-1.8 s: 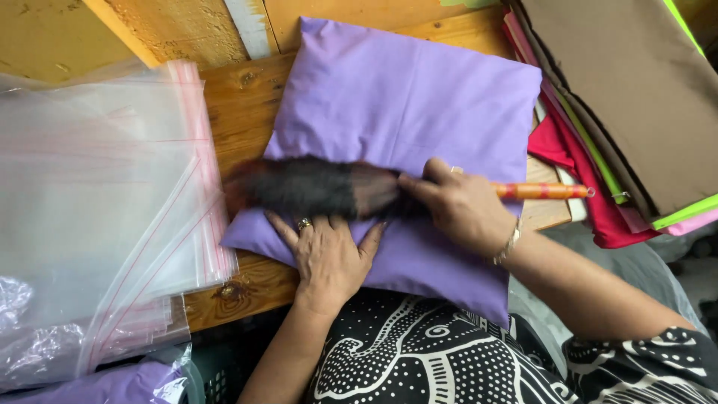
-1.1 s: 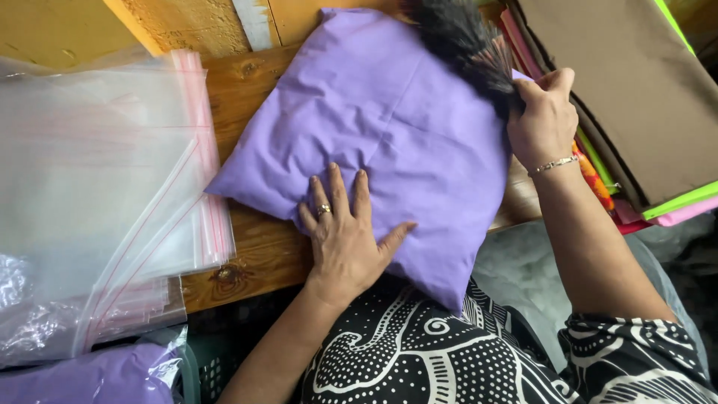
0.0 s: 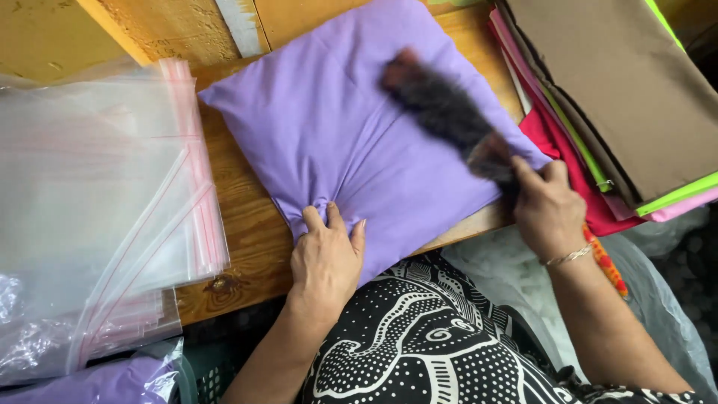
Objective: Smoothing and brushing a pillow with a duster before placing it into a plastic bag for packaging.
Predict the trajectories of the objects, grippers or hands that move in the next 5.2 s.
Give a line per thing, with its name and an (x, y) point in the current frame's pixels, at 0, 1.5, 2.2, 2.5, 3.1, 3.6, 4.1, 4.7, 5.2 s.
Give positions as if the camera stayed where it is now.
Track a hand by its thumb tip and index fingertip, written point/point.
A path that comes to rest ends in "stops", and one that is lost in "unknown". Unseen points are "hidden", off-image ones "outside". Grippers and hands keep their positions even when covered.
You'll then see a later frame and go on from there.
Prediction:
purple pillow: (365, 135) (364, 149) (353, 174) (351, 174) (351, 174) (351, 174) (351, 174) (350, 172) (350, 153)
feather duster with orange handle: (499, 163) (491, 97) (401, 130) (427, 72) (422, 72) (514, 114) (475, 122) (504, 103) (504, 103)
left hand: (362, 221)/(329, 205) (365, 233)/(350, 189) (393, 223)/(358, 170) (397, 219)/(358, 168) (396, 218)/(357, 167) (399, 218)/(360, 169) (397, 217)/(362, 169) (352, 214)/(314, 172) (348, 174)/(313, 133)
right hand: (524, 188)/(516, 159) (496, 121)/(492, 110) (444, 140)/(419, 129) (468, 96)/(452, 82) (456, 94)/(443, 83) (528, 145)/(525, 130) (505, 149)/(495, 131) (438, 152)/(448, 115) (412, 156)/(422, 106)

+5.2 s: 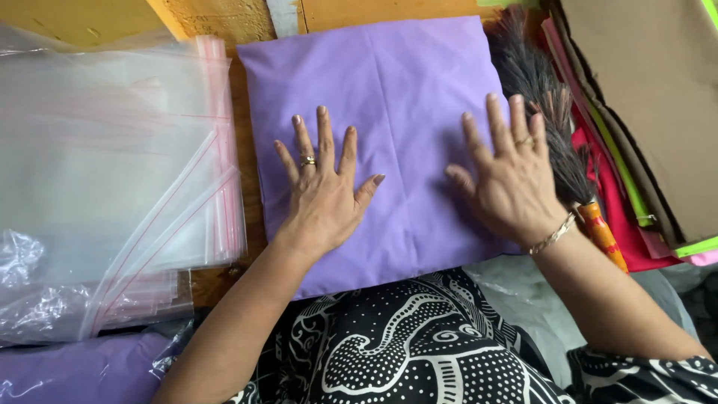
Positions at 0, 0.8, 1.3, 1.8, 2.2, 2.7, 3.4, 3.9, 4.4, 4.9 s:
purple pillow: (384, 155) (427, 144) (423, 142) (446, 144) (404, 170) (394, 174) stops
clear zip plastic bag: (84, 174) (84, 174) (84, 174) (84, 174) (84, 174) (84, 174) (89, 184) (112, 192) (115, 177) (109, 175)
left hand: (380, 177)/(348, 130) (415, 182)/(372, 135) (389, 209)/(361, 162) (344, 207)/(327, 169) (375, 262)/(345, 203) (203, 183)/(140, 164) (178, 159)/(175, 156) (244, 176)/(249, 160) (231, 151)/(228, 140) (237, 142)/(246, 116)
right hand: (447, 166)/(464, 114) (533, 176)/(555, 140) (491, 203)/(516, 157) (521, 205)/(538, 171) (400, 278)/(402, 209) (403, 238)/(384, 195) (243, 150)/(238, 133) (265, 87)/(272, 90) (299, 127)/(292, 92) (313, 95)/(311, 85)

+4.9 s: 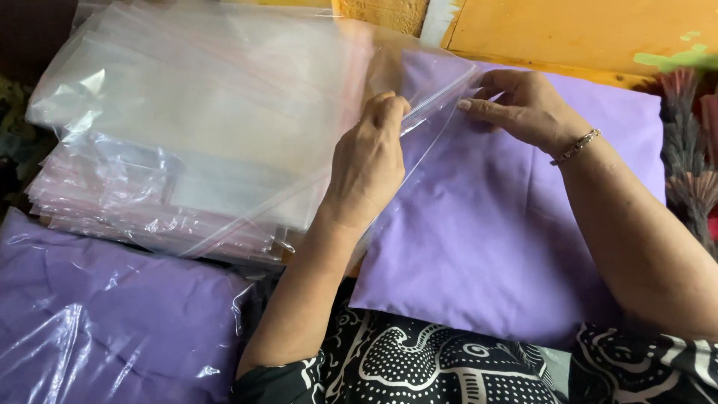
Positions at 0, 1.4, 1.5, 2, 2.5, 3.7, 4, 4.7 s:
purple pillow: (522, 202) (513, 202) (507, 198) (527, 240) (560, 225) (595, 201) (581, 196) (561, 177)
clear zip plastic bag: (241, 123) (251, 129) (249, 127) (235, 132) (256, 137) (309, 131) (327, 124) (361, 106)
left hand: (384, 130)/(404, 110) (452, 192)/(415, 114) (449, 196)/(419, 127) (430, 156)/(416, 146) (441, 193)/(418, 138) (422, 131)/(455, 78) (421, 148)/(474, 85) (496, 166)/(547, 86)
right hand: (462, 107)/(459, 96) (517, 120)/(520, 77) (519, 123)/(523, 88) (530, 259)/(528, 248) (594, 253)/(592, 215) (633, 196)/(594, 158) (549, 222)/(538, 161) (556, 178)/(535, 139)

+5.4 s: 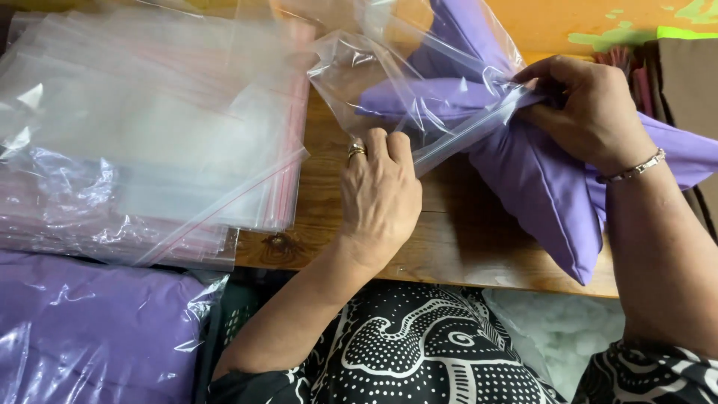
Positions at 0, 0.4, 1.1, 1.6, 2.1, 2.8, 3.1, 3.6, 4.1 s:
purple pillow: (522, 129) (497, 155) (461, 172) (452, 182) (422, 149) (502, 168) (497, 160) (444, 137) (500, 162)
clear zip plastic bag: (376, 73) (351, 99) (338, 109) (323, 116) (341, 116) (413, 143) (414, 141) (413, 134) (466, 152)
left hand: (387, 157)/(398, 159) (509, 203)/(462, 186) (478, 148)/(458, 75) (472, 138)/(426, 107) (517, 147)/(490, 97) (546, 160)/(532, 90) (551, 151)/(542, 82) (566, 152)/(548, 88) (601, 194)/(595, 109)
right hand: (519, 109)/(518, 81) (487, 148)/(499, 56) (528, 150)/(519, 130) (485, 302)/(516, 188) (506, 205)/(495, 176) (600, 237)/(630, 169) (595, 211)/(623, 172) (571, 193)/(579, 171) (599, 236)/(616, 210)

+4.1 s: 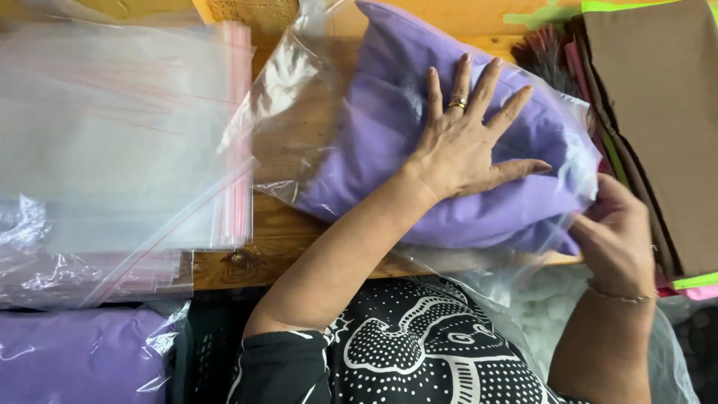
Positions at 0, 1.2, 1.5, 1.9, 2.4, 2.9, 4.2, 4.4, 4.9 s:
purple pillow: (449, 146) (384, 120) (405, 120) (414, 125) (410, 142) (388, 136) (405, 117) (418, 117) (407, 114)
clear zip plastic bag: (415, 140) (395, 126) (427, 125) (430, 125) (425, 141) (410, 140) (416, 127) (423, 124) (423, 124)
left hand: (543, 167)/(528, 84) (513, 126)/(481, 49) (462, 125)/(424, 63) (470, 152)/(435, 86) (437, 159)/(388, 94) (426, 159)/(389, 89) (404, 167)/(359, 117) (414, 170)/(370, 120) (448, 190)/(414, 120)
right hand: (548, 207)/(561, 180) (502, 187)/(481, 162) (524, 160)/(507, 150) (589, 67)/(549, 75) (564, 125)/(487, 128) (492, 177)/(470, 138) (465, 225)/(456, 171) (465, 223)/(467, 241) (514, 197)/(511, 179)

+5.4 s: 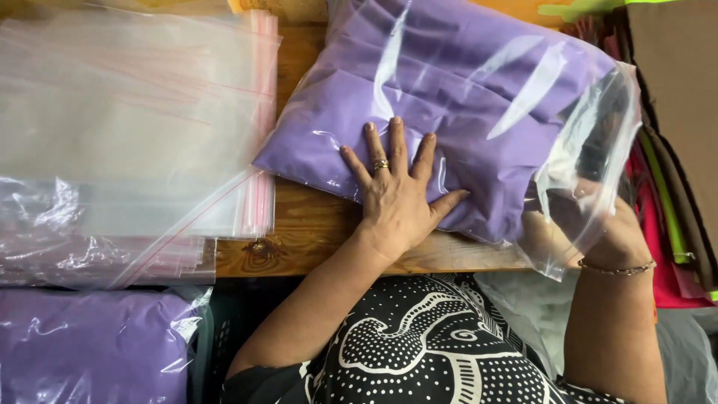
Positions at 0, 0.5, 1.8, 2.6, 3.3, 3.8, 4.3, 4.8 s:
purple pillow: (432, 123) (430, 136) (430, 141) (395, 141) (403, 134) (407, 141) (404, 141) (404, 147)
clear zip plastic bag: (454, 129) (464, 146) (459, 144) (435, 142) (437, 139) (437, 140) (426, 142) (426, 151)
left hand: (465, 192)/(431, 129) (475, 194)/(417, 162) (503, 87)/(492, 27) (544, 113)/(535, 38) (506, 91)/(489, 31) (495, 95)/(475, 46) (490, 99)/(463, 40) (537, 123)/(525, 87)
right hand: (584, 179)/(572, 185) (638, 270)/(593, 256) (642, 79)/(637, 66) (545, 96)/(538, 72) (499, 89)/(504, 85) (553, 125)/(547, 108) (556, 208)/(539, 215) (536, 247)/(525, 233)

